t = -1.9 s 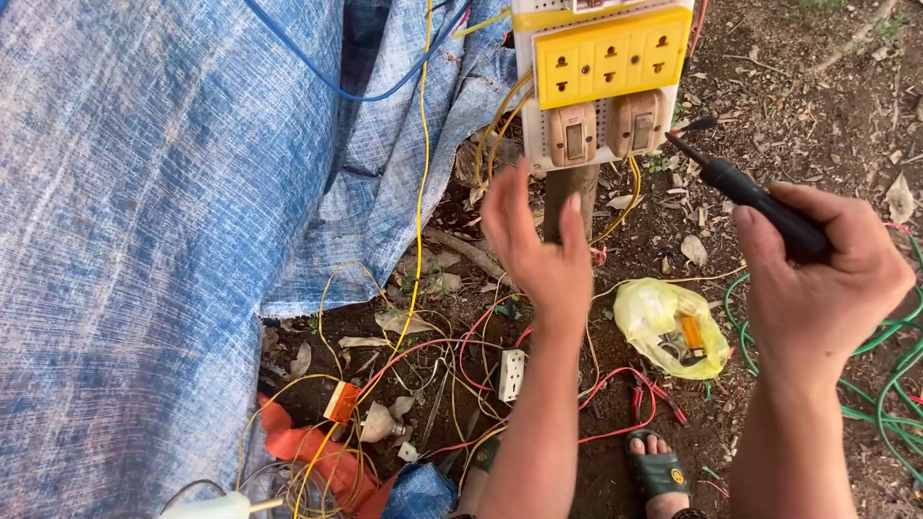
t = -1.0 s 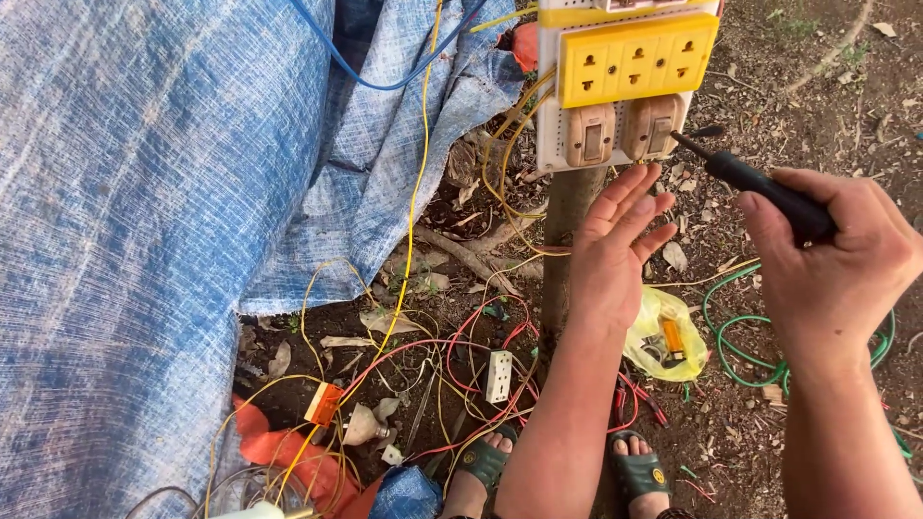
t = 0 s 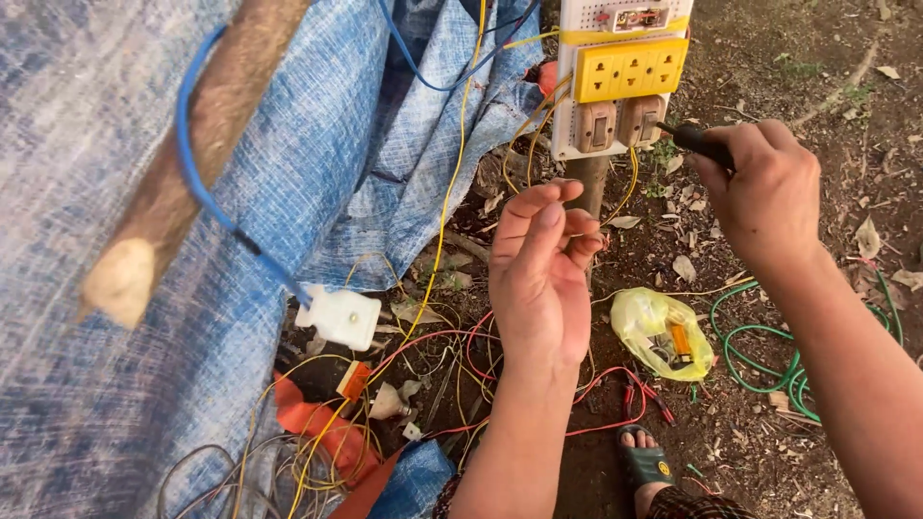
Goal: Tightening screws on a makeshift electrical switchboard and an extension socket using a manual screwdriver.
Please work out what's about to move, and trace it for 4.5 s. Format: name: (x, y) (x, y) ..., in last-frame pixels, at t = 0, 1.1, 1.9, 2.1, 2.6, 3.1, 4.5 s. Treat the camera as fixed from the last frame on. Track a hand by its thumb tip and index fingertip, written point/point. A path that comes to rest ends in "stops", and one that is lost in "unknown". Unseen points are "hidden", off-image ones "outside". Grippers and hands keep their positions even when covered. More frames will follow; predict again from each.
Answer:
black-handled screwdriver: (699, 143) (697, 157) (705, 157) (699, 152) (690, 154) (700, 163) (717, 149)
left hand: (556, 214)/(552, 193) (492, 228)/(487, 212) (471, 226)/(464, 210) (469, 226)/(463, 210) (464, 227)/(456, 212) (457, 230)/(453, 213) (462, 222)/(456, 209)
right hand: (707, 150)/(719, 139) (727, 151)/(720, 149) (712, 146)/(740, 149) (703, 156)/(730, 155) (698, 156)/(705, 160) (698, 165)/(730, 139) (752, 151)/(738, 149)

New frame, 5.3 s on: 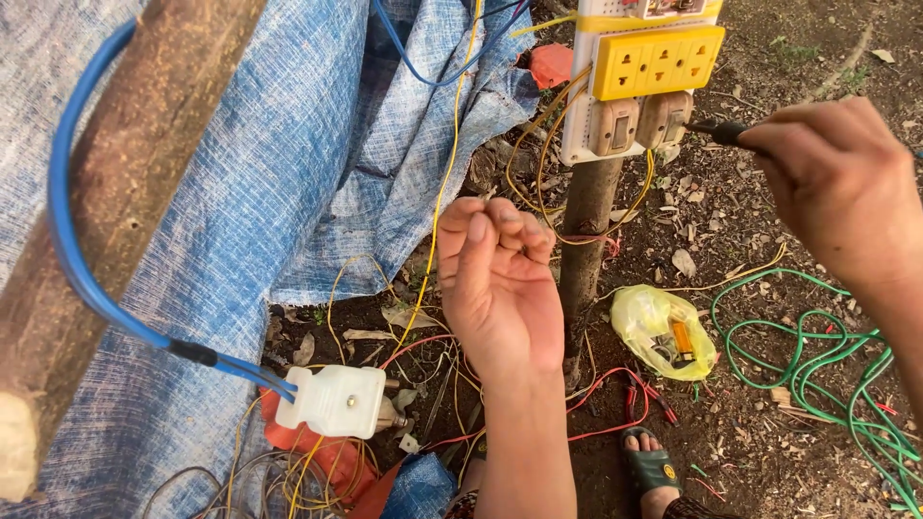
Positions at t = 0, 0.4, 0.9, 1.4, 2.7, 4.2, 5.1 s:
black-handled screwdriver: (733, 134) (800, 174) (789, 183) (715, 178) (815, 278) (737, 134) (717, 121)
left hand: (482, 224)/(476, 209) (600, 172)/(541, 129) (577, 162)/(533, 107) (609, 154)/(535, 105) outside/(485, 489) (590, 362)/(582, 334) (593, 379)/(590, 352)
right hand: (767, 140)/(757, 138) (803, 179)/(847, 166) (791, 189)/(825, 172) (708, 200)/(742, 171) (825, 290)/(841, 270) (741, 151)/(766, 120) (721, 129)/(718, 110)

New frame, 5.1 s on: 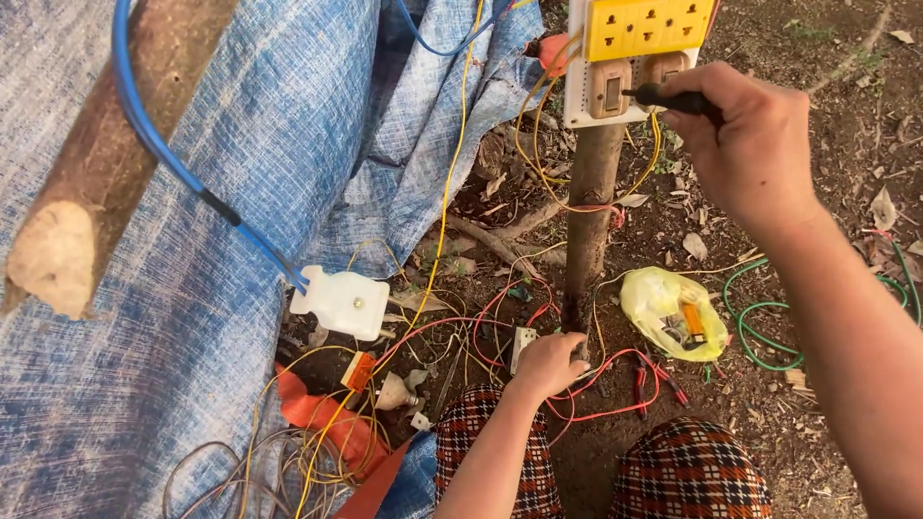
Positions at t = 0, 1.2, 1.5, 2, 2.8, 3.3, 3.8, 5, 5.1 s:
black-handled screwdriver: (672, 98) (663, 85) (660, 87) (653, 93) (673, 90) (665, 81) (645, 87) (634, 88) (636, 87)
right hand: (678, 106)/(671, 87) (677, 74)/(681, 61) (672, 99)/(673, 82) (673, 102)/(662, 85) (692, 114)/(689, 75) (671, 85)/(680, 51) (667, 87)/(667, 63) (643, 87)/(637, 52) (661, 85)/(658, 48)

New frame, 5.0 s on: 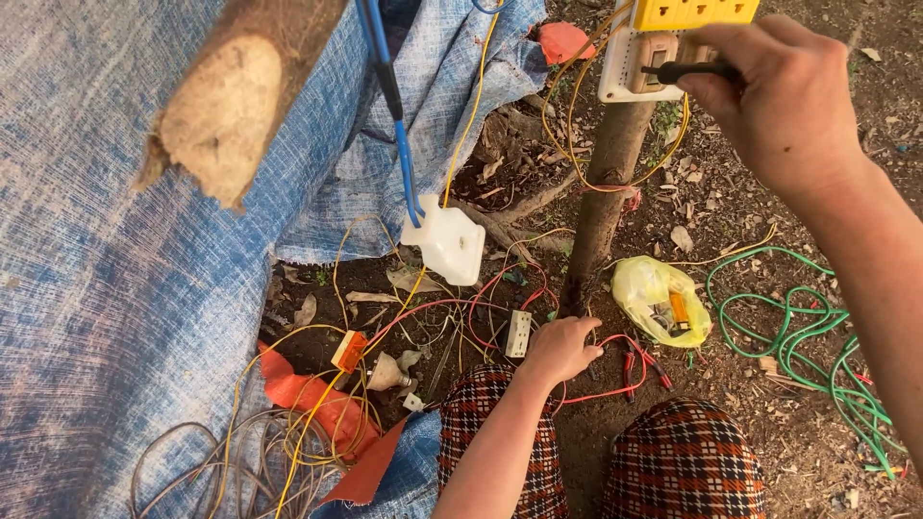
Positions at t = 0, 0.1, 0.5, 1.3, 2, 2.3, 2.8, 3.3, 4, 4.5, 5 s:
black-handled screwdriver: (689, 71) (691, 69) (671, 70) (701, 79) (725, 86) (689, 72) (668, 75) (681, 61) (658, 36) (660, 33) (662, 28)
left hand: (597, 350)/(594, 321) (598, 350)/(596, 322) (599, 352)/(596, 323) (605, 352)/(602, 323) (589, 231)/(590, 206) (595, 110)/(576, 35) (597, 94)/(594, 39) (633, 93)/(686, 40) (647, 47)/(660, 13) (630, 53)/(668, 2) (648, 58)/(664, 8)
right hand: (698, 70)/(699, 33) (715, 70)/(722, 30) (683, 72)/(685, 55) (651, 104)/(642, 74) (741, 92)/(773, 74) (693, 90)/(728, 73) (671, 103)/(706, 66) (662, 92)/(672, 62) (628, 40)/(674, 32) (624, 52)/(669, 11) (652, 44)/(675, 15)

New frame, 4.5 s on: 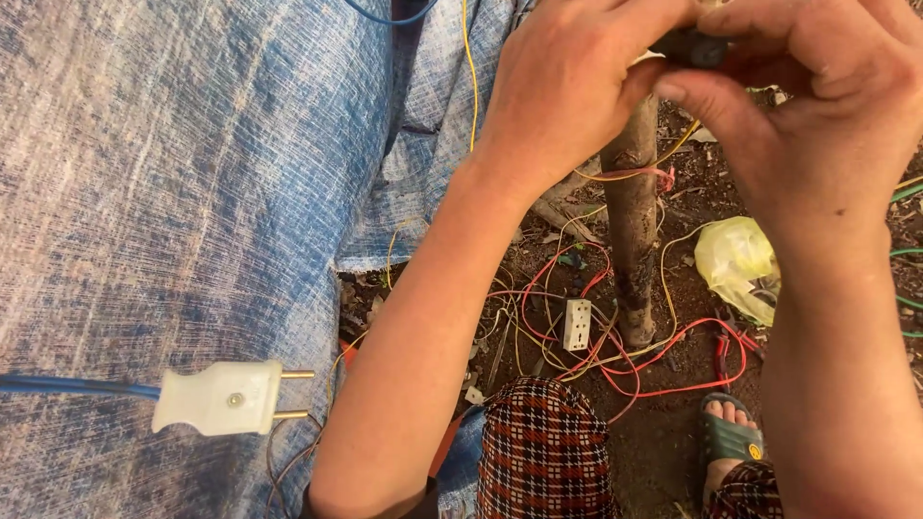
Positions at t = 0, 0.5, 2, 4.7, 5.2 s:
black-handled screwdriver: (689, 48) (692, 37) (705, 55) (699, 48) (740, 44)
left hand: (653, 72)/(693, 8) (682, 68)/(693, 8) (675, 81)/(681, 36) unknown
right hand: (639, 80)/(698, 16) (682, 58)/(710, 20) (671, 69)/(708, 18) (672, 58)/(707, 26) unknown

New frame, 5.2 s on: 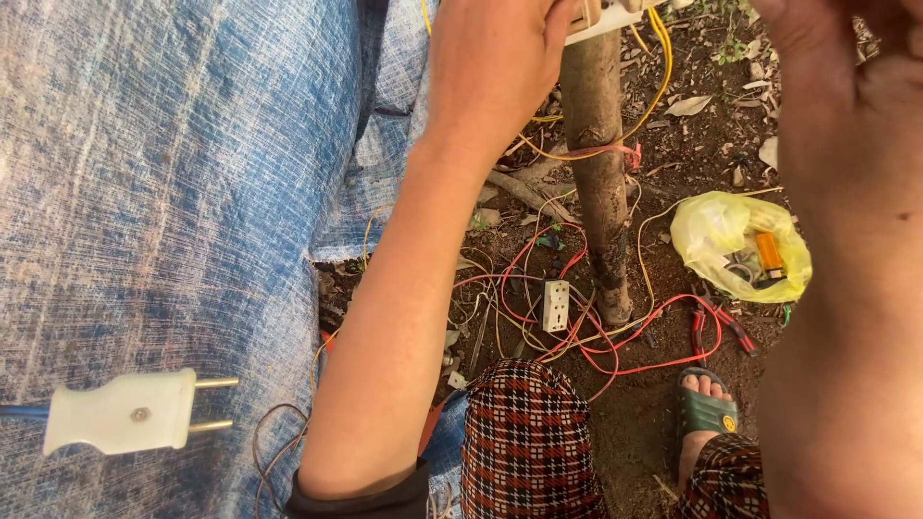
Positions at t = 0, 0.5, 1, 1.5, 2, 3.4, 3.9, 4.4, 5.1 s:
black-handled screwdriver: (707, 5) outside outside (657, 40) (657, 69) hidden hidden (594, 88) (604, 87)
left hand: outside/(567, 8) outside/(572, 2) outside (583, 226)/(573, 203) (624, 261)/(621, 234) (601, 273)/(595, 236) (568, 276)/(557, 229) (584, 262)/(581, 221) (605, 260)/(604, 230)

